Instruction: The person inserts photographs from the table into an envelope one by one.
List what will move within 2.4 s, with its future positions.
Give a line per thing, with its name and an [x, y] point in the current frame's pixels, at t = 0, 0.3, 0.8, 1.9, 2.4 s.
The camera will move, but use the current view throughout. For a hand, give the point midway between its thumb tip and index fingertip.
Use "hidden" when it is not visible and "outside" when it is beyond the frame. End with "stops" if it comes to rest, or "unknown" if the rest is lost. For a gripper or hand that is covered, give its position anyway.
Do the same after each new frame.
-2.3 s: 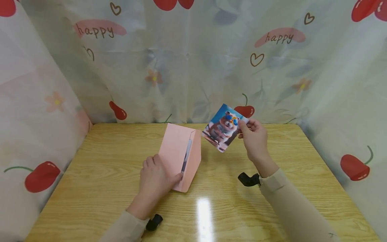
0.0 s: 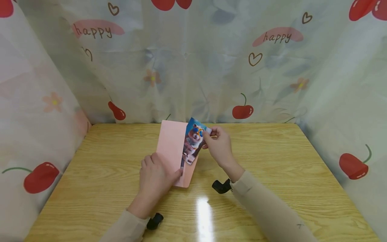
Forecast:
photo of a bear in sunglasses: [193, 141] [190, 145] [189, 152] [188, 155] [185, 156]
right hand: [204, 132] [201, 137] [199, 139] [192, 141] [188, 147]

